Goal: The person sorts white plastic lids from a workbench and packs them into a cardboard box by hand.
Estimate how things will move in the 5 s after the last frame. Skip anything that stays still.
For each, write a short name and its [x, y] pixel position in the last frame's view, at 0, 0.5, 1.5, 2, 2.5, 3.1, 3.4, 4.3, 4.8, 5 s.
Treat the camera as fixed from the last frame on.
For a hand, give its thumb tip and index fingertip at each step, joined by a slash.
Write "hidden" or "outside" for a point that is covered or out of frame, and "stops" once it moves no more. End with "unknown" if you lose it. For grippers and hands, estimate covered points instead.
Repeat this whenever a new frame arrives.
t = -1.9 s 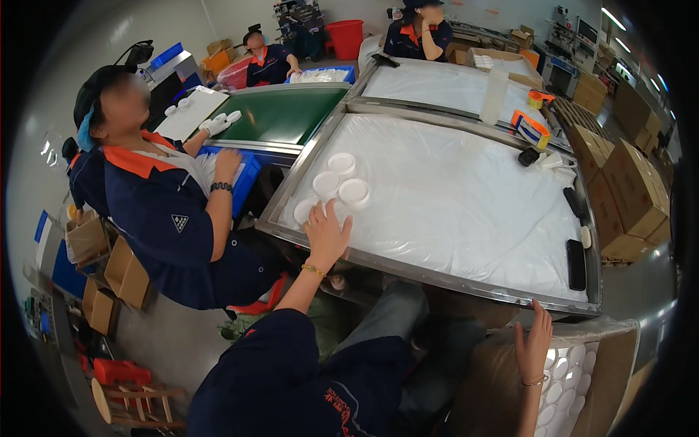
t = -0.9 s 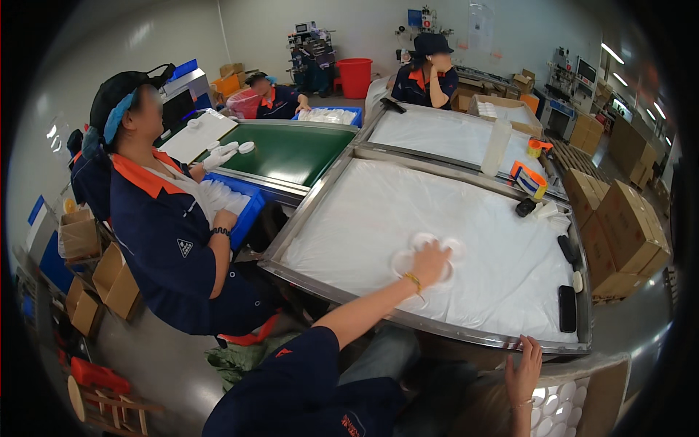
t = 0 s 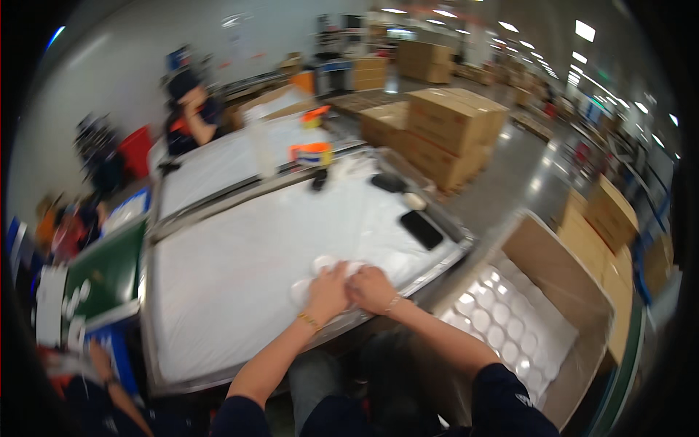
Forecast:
bunch of four white plastic lids: [333, 283] [337, 284] [342, 288] [340, 289] [340, 290] [430, 326] [444, 338] [549, 304] [559, 322] [555, 325]
left hand: [347, 290]/[346, 266] [346, 288]/[344, 257] [299, 290]/[298, 279] [298, 291]/[303, 274] [309, 292]/[306, 264] [297, 272]/[300, 262] [297, 276]/[302, 268] [293, 280]/[298, 270] stops
right hand: [351, 291]/[354, 286] [350, 294]/[356, 283] [351, 296]/[331, 273] [342, 300]/[320, 287] [347, 297]/[327, 290] [466, 331]/[432, 304] [467, 350]/[435, 326] [543, 320]/[548, 301] [555, 337]/[557, 321] [553, 340]/[553, 325]

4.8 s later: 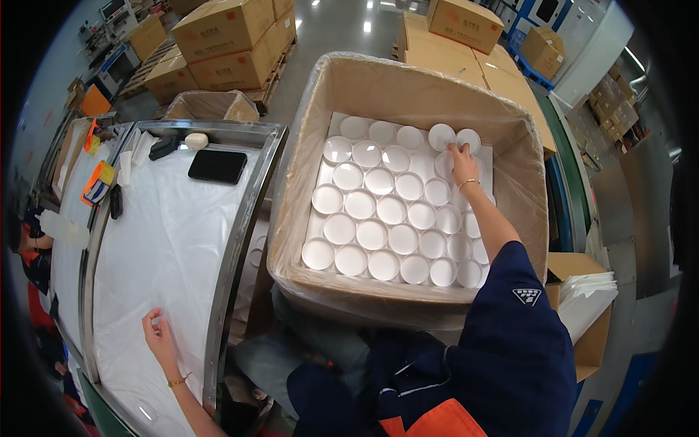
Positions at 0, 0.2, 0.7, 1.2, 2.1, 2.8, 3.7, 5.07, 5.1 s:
bunch of four white plastic lids: [453, 151] [451, 155] [449, 154] [442, 154] stops
pair of white plastic lids: hidden hidden hidden hidden hidden [181, 419] [177, 308] [183, 278] [176, 282]
white plastic lid: hidden hidden hidden hidden hidden hidden [200, 331] [196, 307] [192, 307]
left hand: [162, 320]/[158, 310] [162, 320]/[158, 310] [162, 320]/[158, 310] [162, 320]/[158, 310] [160, 320]/[157, 309] [170, 412]/[155, 411] [187, 305]/[170, 287] [154, 304]/[149, 295] [149, 307]/[143, 298]
right hand: [460, 163]/[451, 147] [459, 167]/[449, 152] [458, 166]/[449, 142] [438, 165]/[427, 139] [436, 165]/[437, 152] [425, 184]/[436, 163] [207, 301]/[184, 279] [195, 294]/[182, 286] [190, 294]/[177, 285]

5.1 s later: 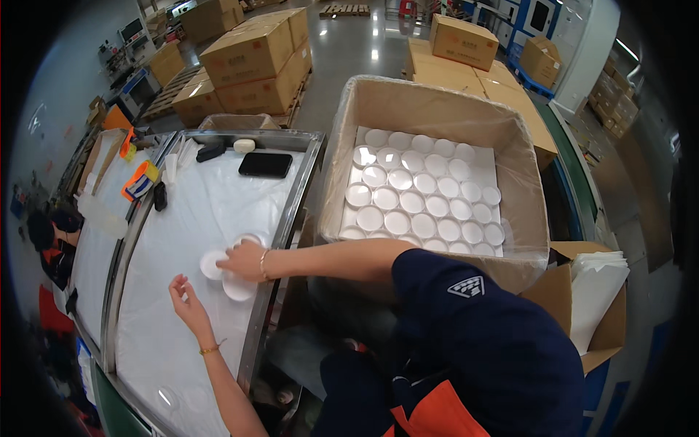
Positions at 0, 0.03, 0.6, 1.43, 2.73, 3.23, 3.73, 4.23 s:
pair of white plastic lids: [230, 256] [225, 256] [317, 232] [229, 244] [481, 162] stops
white plastic lid: [239, 285] [236, 283] [323, 280] [237, 268] [242, 234] stops
left hand: [195, 285]/[191, 276] [189, 287]/[185, 279] [204, 281]/[203, 273] [192, 282]/[186, 275] [199, 294]/[197, 286] [201, 293]/[199, 287] [201, 290]/[199, 285] [207, 293]/[206, 289]
right hand: [239, 274]/[226, 267] [235, 271]/[223, 264] [365, 242]/[324, 233] [226, 251]/[221, 244] [483, 167]/[483, 166] [442, 162]/[445, 151] [427, 164]/[429, 150] [400, 166]/[402, 154]

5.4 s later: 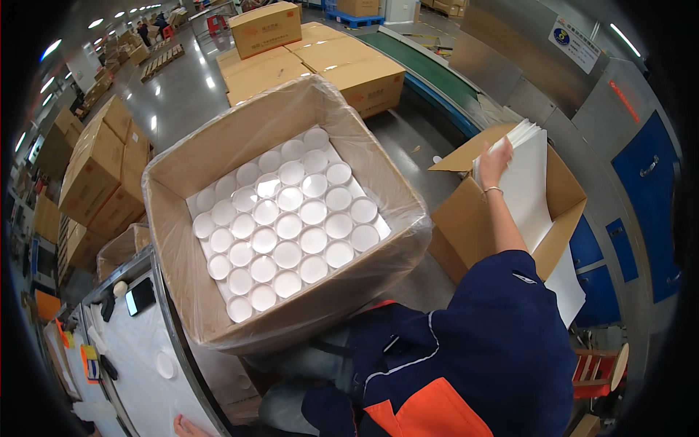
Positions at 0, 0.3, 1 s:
white separator sheet: [524, 191] [527, 187] [494, 88]
left hand: [185, 421]/[180, 417] [185, 422]/[180, 419] [178, 360]/[169, 348]
right hand: [483, 142]/[499, 133] [498, 166]/[502, 162] [445, 104]/[441, 94]

